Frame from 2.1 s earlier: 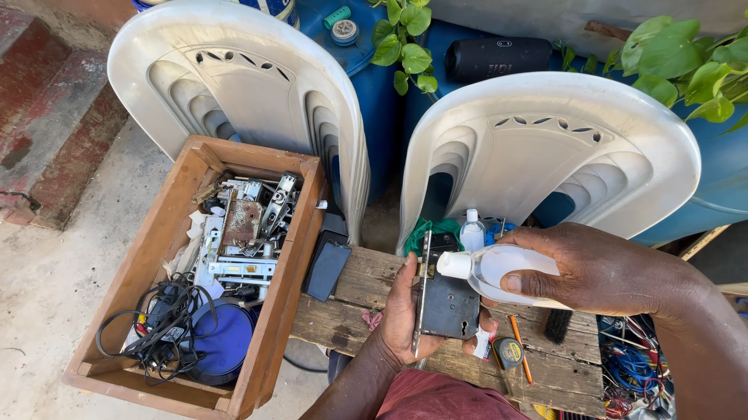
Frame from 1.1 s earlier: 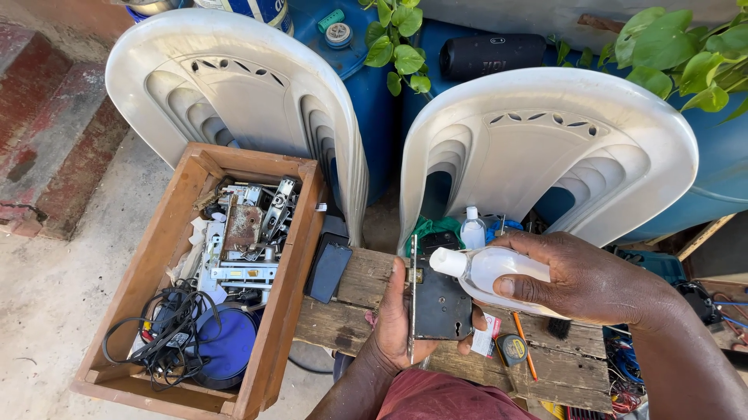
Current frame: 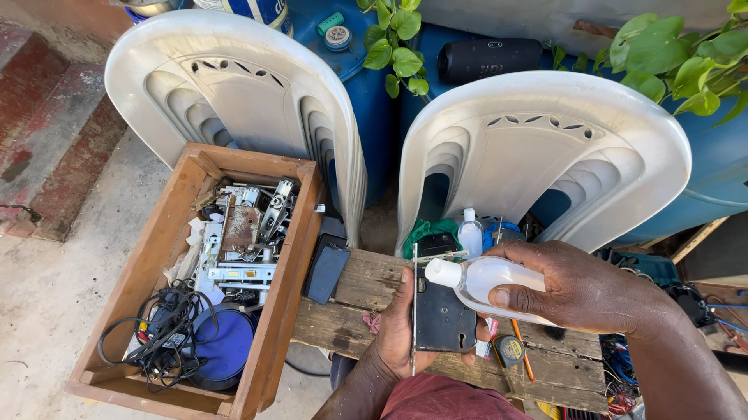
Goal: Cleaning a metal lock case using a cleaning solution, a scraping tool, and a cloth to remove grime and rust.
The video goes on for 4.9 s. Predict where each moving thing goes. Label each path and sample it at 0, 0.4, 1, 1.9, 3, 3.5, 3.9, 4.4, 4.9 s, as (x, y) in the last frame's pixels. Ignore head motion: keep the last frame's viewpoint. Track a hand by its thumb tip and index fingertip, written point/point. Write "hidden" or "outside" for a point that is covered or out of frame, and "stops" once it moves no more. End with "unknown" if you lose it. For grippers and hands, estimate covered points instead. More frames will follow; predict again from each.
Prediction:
clear squeeze bottle with white cap: (498, 287) (503, 283) (509, 287) (492, 288) (504, 286) (501, 290) (504, 286) (518, 286) (513, 291)
left hand: (403, 270)/(480, 274) (390, 266)/(475, 275) (408, 264)/(478, 265) (408, 259)/(481, 259) (410, 266)/(489, 285) (410, 269)/(487, 284) (409, 269)/(485, 280) (402, 266)/(469, 274) (409, 267)/(468, 270)
right hand: (494, 292)/(479, 272) (497, 291)/(485, 275) (500, 291)/(504, 294) (497, 286)/(504, 290) (503, 281)/(486, 261) (499, 285)/(486, 276) (503, 289)/(489, 266) (510, 302)/(539, 265) (506, 308)/(515, 283)

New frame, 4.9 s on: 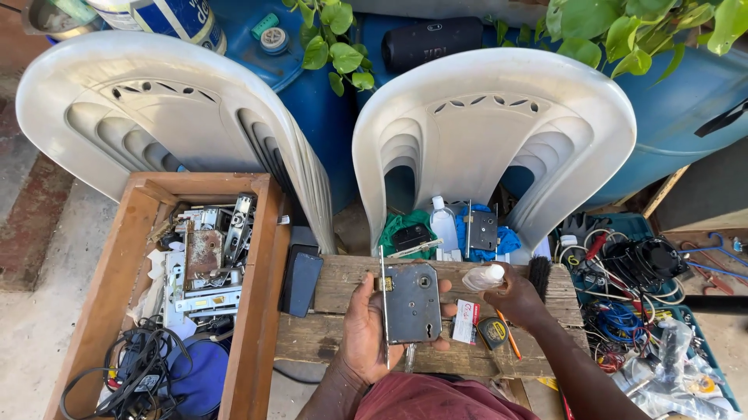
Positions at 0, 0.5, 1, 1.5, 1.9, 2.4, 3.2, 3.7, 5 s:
dark metal lock case: (411, 303) (405, 303) (404, 306) (410, 317) (414, 321) (418, 313) (446, 288) (452, 290) (454, 282)
left hand: (368, 275)/(430, 267) (368, 281)/(416, 264) (363, 280)/(422, 269) (369, 291)/(413, 287) (376, 293)/(413, 289) (376, 297)/(412, 285) (407, 309)/(400, 265) (410, 310)/(400, 267) (421, 308)/(402, 291)
right hand: (482, 293)/(489, 266) (518, 295)/(522, 238) (518, 284)/(521, 239) (412, 371)/(421, 268) (416, 369)/(416, 272) (427, 350)/(419, 258) (474, 272)/(459, 250) (477, 266)/(461, 251) (481, 249)/(458, 245)

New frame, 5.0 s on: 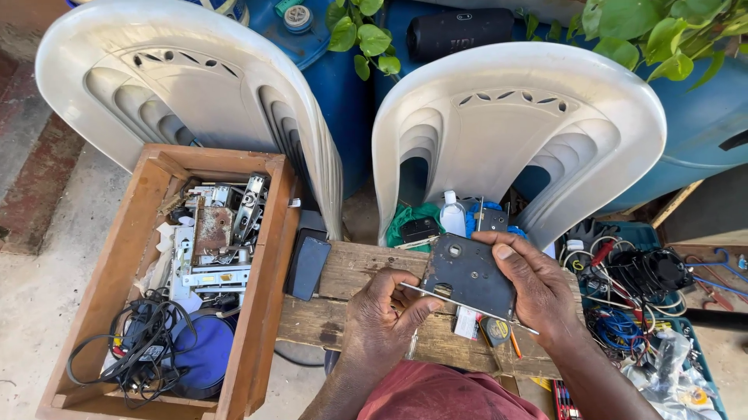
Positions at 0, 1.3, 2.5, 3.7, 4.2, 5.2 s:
dark metal lock case: (471, 276) (463, 275) (457, 286) (455, 298) (448, 307) (445, 314)
left hand: (436, 300)/(417, 282) (435, 310)/(415, 284) (431, 310)/(408, 295) (427, 324)/(408, 303) (421, 334)/(402, 309) (422, 337)/(399, 323)
right hand: (501, 246)/(477, 240) (488, 247)/(466, 243) (480, 262)/(460, 255) (484, 274)/(464, 266) (473, 286)/(454, 277) (471, 294)/(452, 284)

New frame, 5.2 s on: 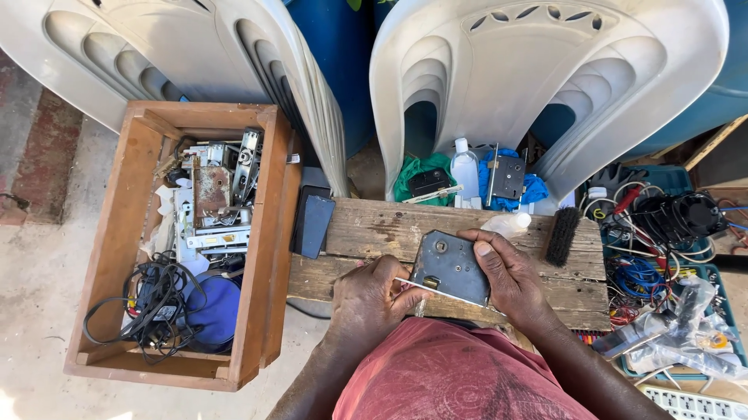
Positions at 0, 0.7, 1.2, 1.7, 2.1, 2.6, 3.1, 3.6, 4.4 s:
left hand: (427, 291)/(404, 278) (433, 293)/(410, 273) (426, 293)/(410, 272) (428, 292)/(408, 268) (429, 294)/(406, 273) (429, 295)/(404, 267) stops

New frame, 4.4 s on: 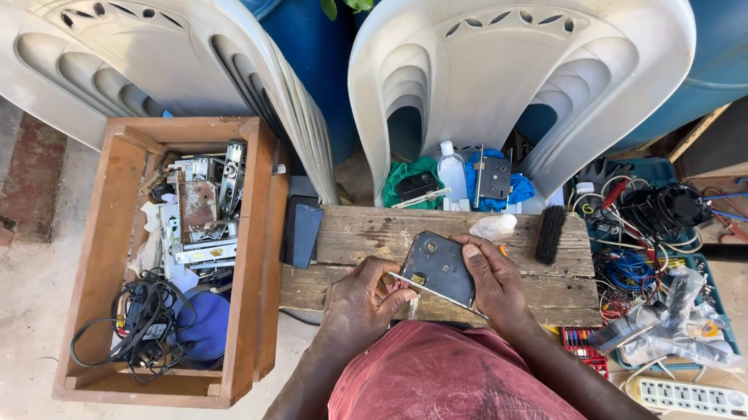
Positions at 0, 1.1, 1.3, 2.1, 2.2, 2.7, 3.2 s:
dark metal lock case: (439, 270) (437, 272) (438, 272) (438, 267) (444, 265) (444, 264) (434, 254)
left hand: (412, 291)/(397, 271) (410, 289)/(391, 278) (409, 296)/(397, 272) (410, 283)/(394, 271) (413, 287)/(402, 263) (417, 291)/(403, 257) (375, 266)/(357, 247)
right hand: (469, 250)/(451, 244) (468, 256)/(451, 244) (469, 255)/(453, 244) (468, 248)/(450, 240) (473, 247)/(454, 240) (475, 246)/(457, 237) (452, 259)/(443, 244)

